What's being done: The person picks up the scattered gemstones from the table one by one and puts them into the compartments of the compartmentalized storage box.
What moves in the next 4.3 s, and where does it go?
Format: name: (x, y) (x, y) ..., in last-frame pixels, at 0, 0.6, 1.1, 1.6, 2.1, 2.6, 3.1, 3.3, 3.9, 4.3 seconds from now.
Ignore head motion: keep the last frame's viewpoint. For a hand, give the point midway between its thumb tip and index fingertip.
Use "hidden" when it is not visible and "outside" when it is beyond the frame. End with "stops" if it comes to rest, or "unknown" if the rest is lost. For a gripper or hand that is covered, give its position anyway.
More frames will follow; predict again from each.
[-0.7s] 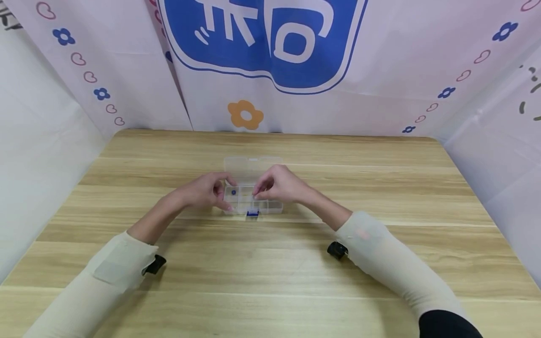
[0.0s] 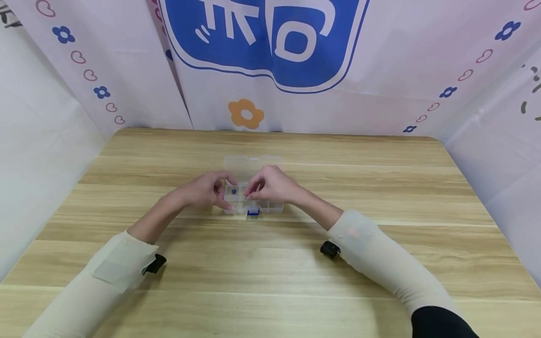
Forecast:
right hand: (239, 198) (238, 199) (254, 195) (275, 192) (293, 195) (304, 201) (311, 208) stops

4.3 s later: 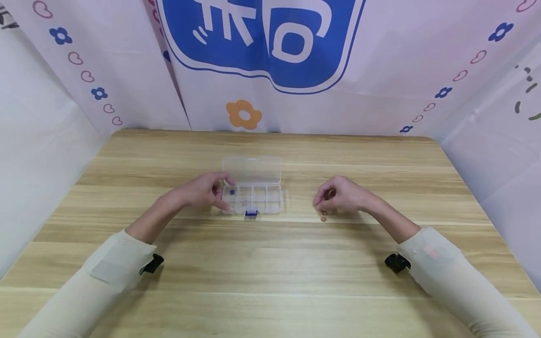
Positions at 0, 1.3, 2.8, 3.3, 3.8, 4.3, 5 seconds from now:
small translucent gemstone: (315, 207) (307, 201) (294, 199) (282, 196) (267, 189) (259, 189) hidden
right hand: (310, 208) (303, 203) (288, 200) (276, 196) (261, 191) (254, 189) (256, 187)

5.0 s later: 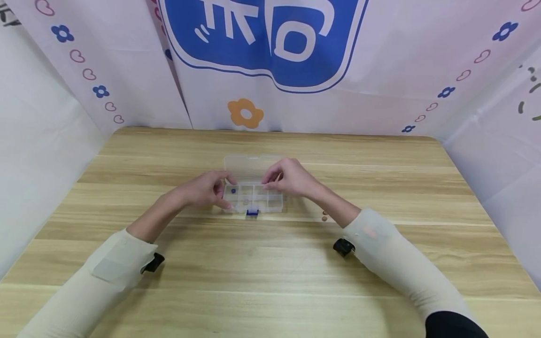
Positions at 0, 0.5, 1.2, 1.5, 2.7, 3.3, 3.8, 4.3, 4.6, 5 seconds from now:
clear white gemstone: hidden hidden hidden (331, 213) (330, 210) (330, 202) (326, 197) (319, 194) (314, 195) (308, 194)
right hand: (257, 187) (277, 189) (306, 197) (314, 204) (324, 212) (323, 205) (319, 198) (312, 195) (309, 195) (302, 195)

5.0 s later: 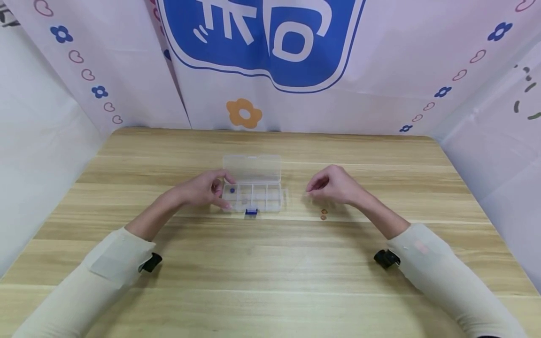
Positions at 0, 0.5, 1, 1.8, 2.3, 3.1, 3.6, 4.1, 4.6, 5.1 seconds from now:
clear white gemstone: (307, 193) (298, 192) (289, 193) (276, 194) (270, 194) (262, 195) (263, 203) stops
right hand: (300, 194) (292, 192) (284, 193) (270, 195) (264, 195) (256, 195) (256, 194) (273, 192) (292, 194) (305, 201)

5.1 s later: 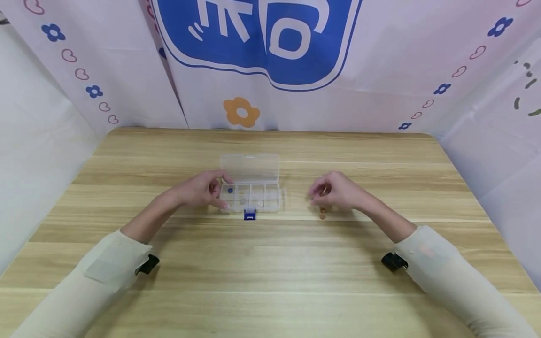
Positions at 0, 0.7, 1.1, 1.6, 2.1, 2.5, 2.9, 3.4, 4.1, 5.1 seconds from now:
amber gemstone: (323, 210) (323, 210) (321, 209) (321, 207) (318, 201) (315, 199) (311, 197) (301, 195) (289, 190) (275, 187)
right hand: (303, 201) (315, 209) (315, 211) (316, 208) (311, 201) (310, 200) (305, 199) (295, 196) (283, 191) (269, 188)

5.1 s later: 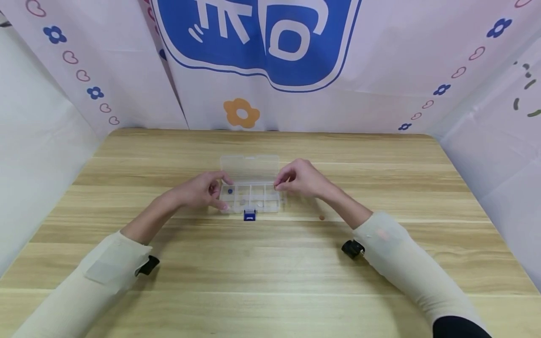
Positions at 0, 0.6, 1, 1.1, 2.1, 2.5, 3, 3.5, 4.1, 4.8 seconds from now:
orange gemstone: (321, 218) (321, 218) (321, 218) (321, 218) (321, 218) (321, 218) (321, 218) (321, 217) (319, 211) (316, 201)
right hand: (269, 189) (265, 189) (266, 187) (267, 187) (300, 197) (309, 206) (314, 217) (314, 218) (312, 213) (310, 203)

